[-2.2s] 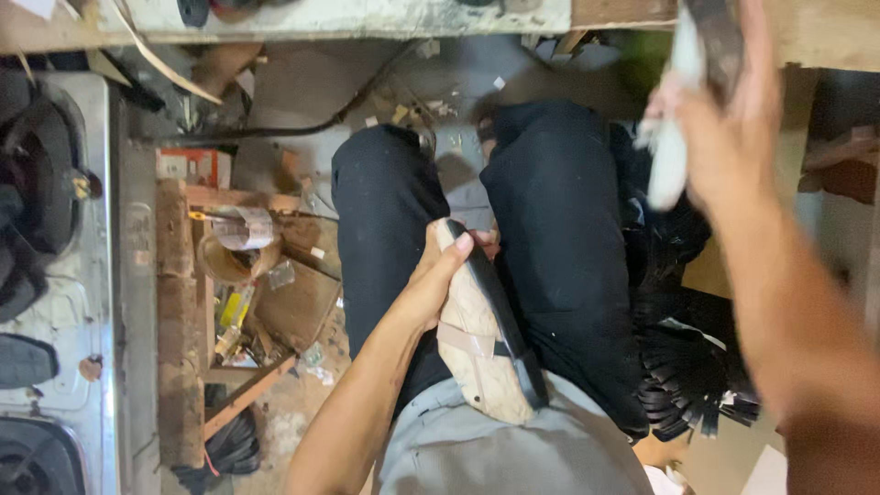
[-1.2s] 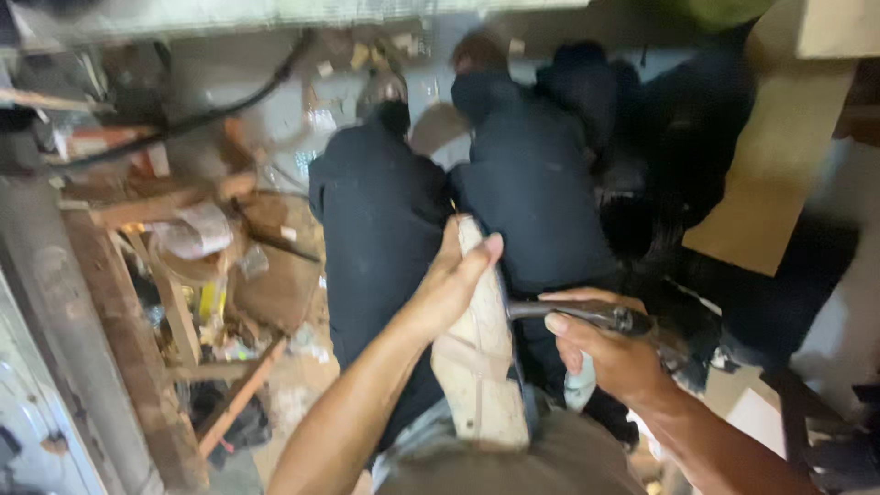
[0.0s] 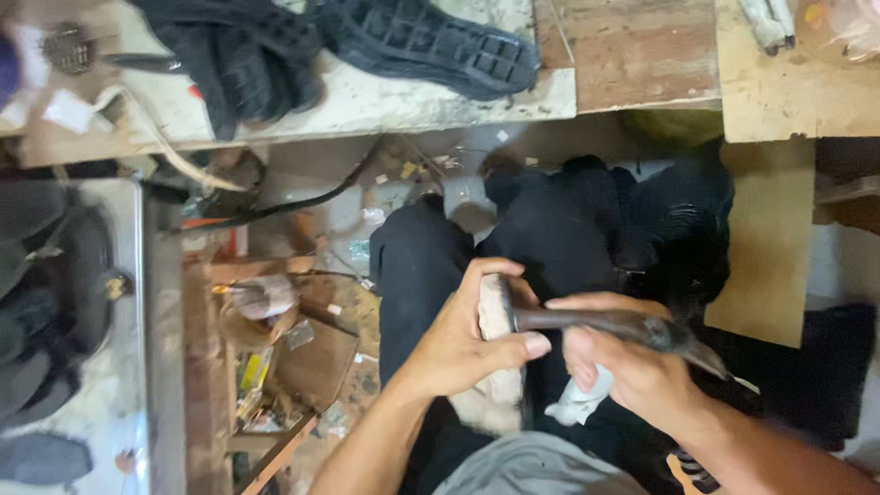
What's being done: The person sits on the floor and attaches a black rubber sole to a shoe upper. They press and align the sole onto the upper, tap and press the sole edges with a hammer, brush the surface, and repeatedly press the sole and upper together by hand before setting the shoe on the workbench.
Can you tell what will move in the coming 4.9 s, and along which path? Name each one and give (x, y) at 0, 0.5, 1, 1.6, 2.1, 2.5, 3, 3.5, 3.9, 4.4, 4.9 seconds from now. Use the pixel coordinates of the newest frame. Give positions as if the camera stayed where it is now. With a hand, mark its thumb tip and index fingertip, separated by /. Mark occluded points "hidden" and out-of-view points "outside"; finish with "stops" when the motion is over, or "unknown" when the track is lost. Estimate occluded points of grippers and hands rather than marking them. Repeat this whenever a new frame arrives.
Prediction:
hammer with white-wrapped handle: (605, 351) outside (704, 469) (700, 485) outside (605, 474) (601, 378) (666, 403) (633, 400) (610, 375) (623, 358)
beige shoe on last with gold ring and black sole: (500, 357) (547, 476) (570, 476) outside (537, 346) (497, 320) (498, 313) (525, 359) (506, 353) (502, 342) (509, 343)
left hand: (537, 358)/(515, 279) outside/(562, 432) outside/(592, 412) outside/(621, 481) (519, 412)/(548, 359) (470, 326)/(538, 346) (473, 327)/(539, 339) (503, 394)/(519, 342) (500, 297)/(496, 257) (497, 290)/(494, 262) (506, 288)/(506, 263)
right hand: (578, 343)/(557, 318) outside/(598, 469) (642, 484)/(621, 427) (631, 485)/(624, 421) (588, 472)/(616, 413) (570, 469)/(569, 431) (564, 367)/(563, 350) (624, 399)/(598, 379) (605, 373)/(588, 361) (573, 365)/(556, 349) (575, 344)/(559, 333)

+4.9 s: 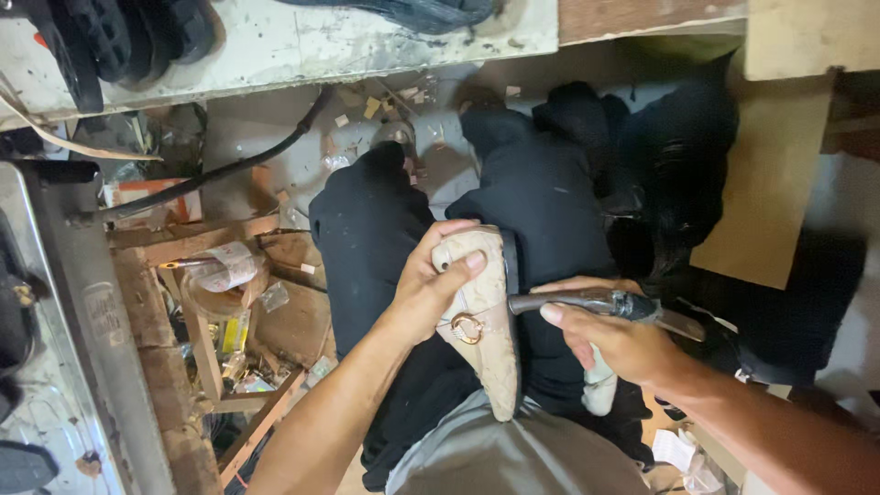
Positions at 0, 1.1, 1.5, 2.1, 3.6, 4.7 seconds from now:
hammer with white-wrapped handle: (605, 327) (590, 326) (603, 315) (587, 286) (530, 440) (595, 352)
beige shoe on last with gold ring and black sole: (484, 316) (481, 321) (473, 328) (470, 323) (448, 304) (478, 293)
left hand: (480, 258)/(480, 227) (489, 269)/(471, 252) (472, 268)/(462, 254) (477, 265)/(463, 244) (429, 333)/(474, 318) (474, 331)/(488, 309)
right hand: (555, 315)/(539, 300) (540, 324)/(530, 300) (569, 291)/(540, 274) (544, 267)/(519, 260) (522, 452)/(471, 437) (543, 352)/(538, 343)

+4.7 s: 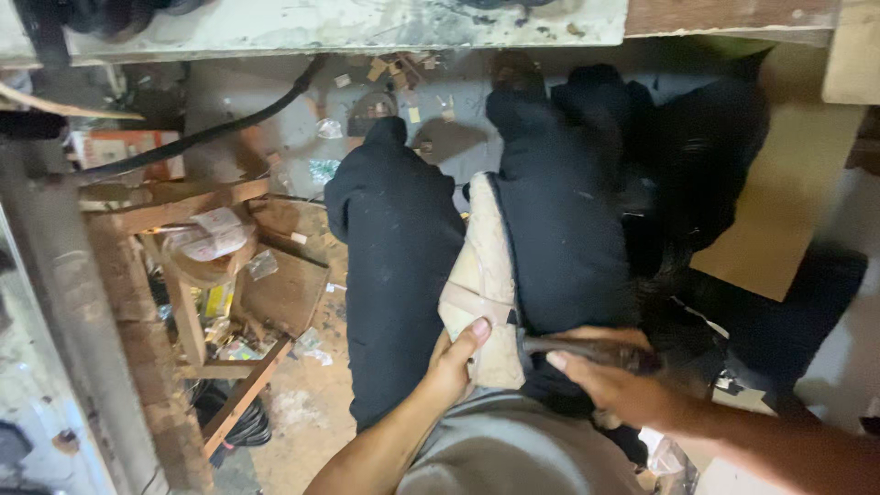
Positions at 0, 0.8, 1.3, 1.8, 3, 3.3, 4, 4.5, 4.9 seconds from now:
hammer with white-wrapped handle: (602, 360) (583, 345) (582, 353) (726, 456) (575, 303) (696, 331) (627, 299) (626, 303) (590, 328)
beige shoe on last with gold ring and black sole: (484, 286) (485, 288) (504, 313) (492, 227) (501, 258) (509, 252) (501, 255) (493, 258) (502, 244)
left hand: (478, 326)/(492, 302) (478, 321)/(501, 301) (430, 342)/(416, 245) (400, 236)/(400, 195) (425, 296)/(413, 237) (475, 296)/(490, 208) (464, 296)/(494, 208) (465, 291)/(492, 212) (466, 287)/(478, 204)
right hand: (549, 356)/(543, 345) (543, 342)/(536, 323) (567, 391)/(577, 364) (651, 471)/(646, 404) (555, 330)/(566, 305) (637, 376)/(643, 343) (628, 321)/(643, 325) (600, 345)/(621, 299) (574, 358)/(588, 328)

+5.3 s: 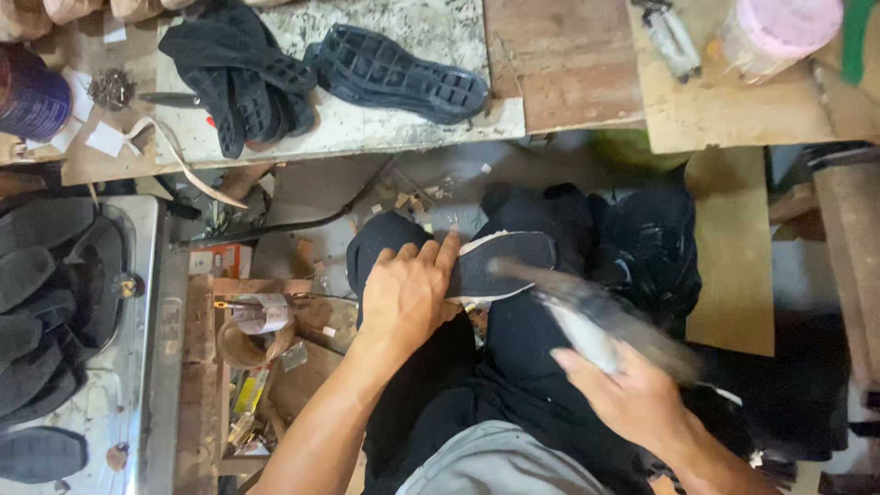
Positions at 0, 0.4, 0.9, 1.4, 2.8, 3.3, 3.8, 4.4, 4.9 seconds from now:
hammer with white-wrapped handle: (584, 330) (652, 332) (681, 313) (608, 289) (635, 376) (509, 266) (606, 88) (619, 102) (619, 102)
beige shoe on last with gold ring and black sole: (474, 269) (469, 272) (474, 274) (488, 254) (456, 249) (445, 243) (461, 272) (482, 253) (485, 321)
left hand: (452, 307)/(450, 231) (449, 315)/(451, 236) (453, 316)/(456, 241) (441, 303)/(455, 235) (417, 289)/(395, 234) (413, 280)/(391, 226) (415, 294)/(407, 259) (459, 315)/(453, 281) (424, 308)/(421, 267)
right hand: (558, 359)/(570, 338) (593, 356)/(602, 327) (638, 321)/(636, 302) (586, 335)/(595, 319) (492, 338)/(505, 330) (506, 298)/(519, 275) (613, 129)/(631, 88) (478, 346)/(507, 259) (524, 373)/(496, 326)

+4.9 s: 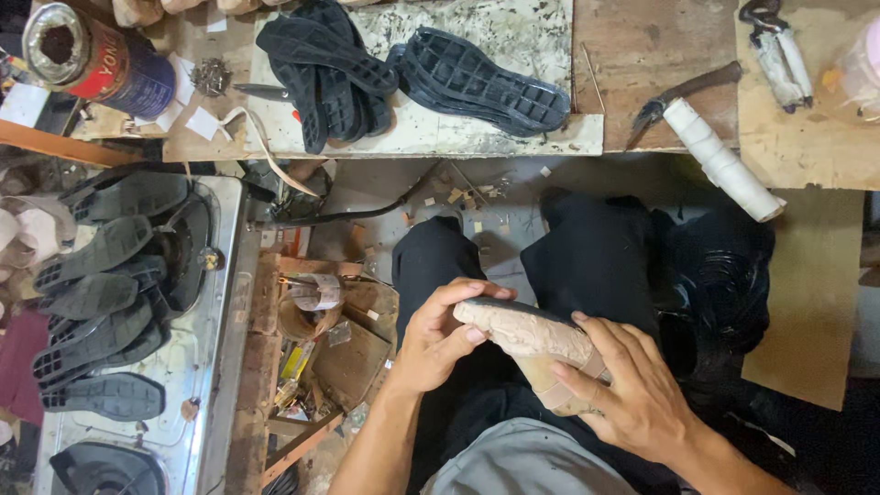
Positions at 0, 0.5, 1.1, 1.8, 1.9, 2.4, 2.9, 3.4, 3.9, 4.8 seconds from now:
beige shoe on last with gold ring and black sole: (539, 351) (549, 291) outside outside outside outside outside outside hidden hidden
beige shoe upper on last with black elastic strap: outside outside outside outside outside outside (486, 284) (526, 351) (529, 351) (520, 382)
black rubber sole: (485, 81) (485, 81) (485, 81) (485, 81) (485, 81) (485, 81) (485, 81) (464, 62) (670, 198) (612, 365)
left hand: (481, 332)/(483, 291) (454, 285)/(442, 235) (466, 248)/(466, 238) (464, 246)/(463, 233) (468, 246)/(467, 233) (473, 243)/(473, 232) (438, 256)/(452, 224) (495, 338)/(484, 275) (476, 294)/(498, 277) (494, 332)/(498, 301)
right hand: (572, 406)/(552, 360) (605, 367)/(600, 281) outside outside outside outside (525, 292)/(493, 248) (483, 97)/(476, 48) (667, 263)/(681, 210) (556, 384)/(544, 354)

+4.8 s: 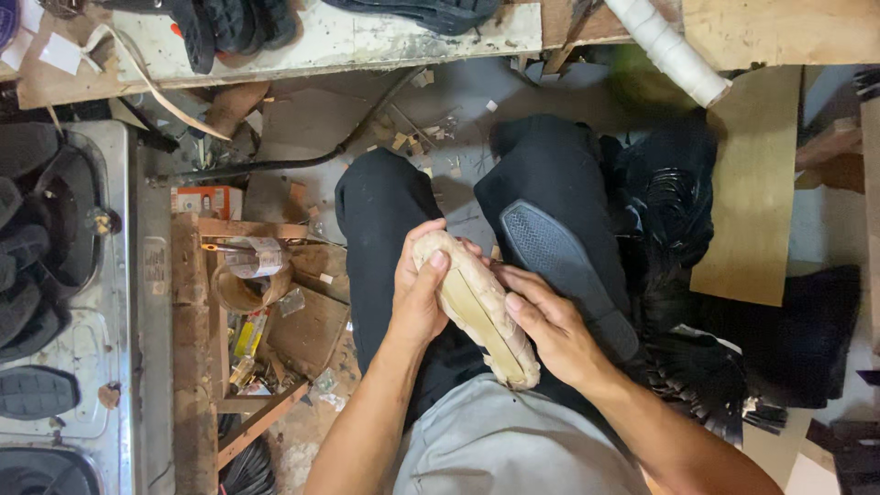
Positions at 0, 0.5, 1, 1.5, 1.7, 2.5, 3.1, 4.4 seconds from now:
beige shoe upper on last with black elastic strap: (477, 308) (471, 302) (465, 304) (478, 305) (468, 305) (465, 306) (471, 324) (473, 351)
black rubber sole: (567, 275) (567, 275) (555, 255) (557, 305) (521, 326) (507, 335) (487, 347) (471, 380)
left hand: (441, 254)/(445, 224) (448, 250)/(444, 225) (424, 247)/(420, 224) (379, 272)/(439, 227) (401, 294)/(451, 230) (451, 293)/(452, 245) (446, 305)/(450, 279) (451, 361)/(439, 342)
right hand: (511, 300)/(497, 274) (500, 298)/(496, 265) (548, 277)/(575, 228) (571, 323)/(562, 301) (536, 333)/(530, 327) (526, 333)/(520, 332) (506, 353)/(507, 351) (505, 387)/(513, 380)

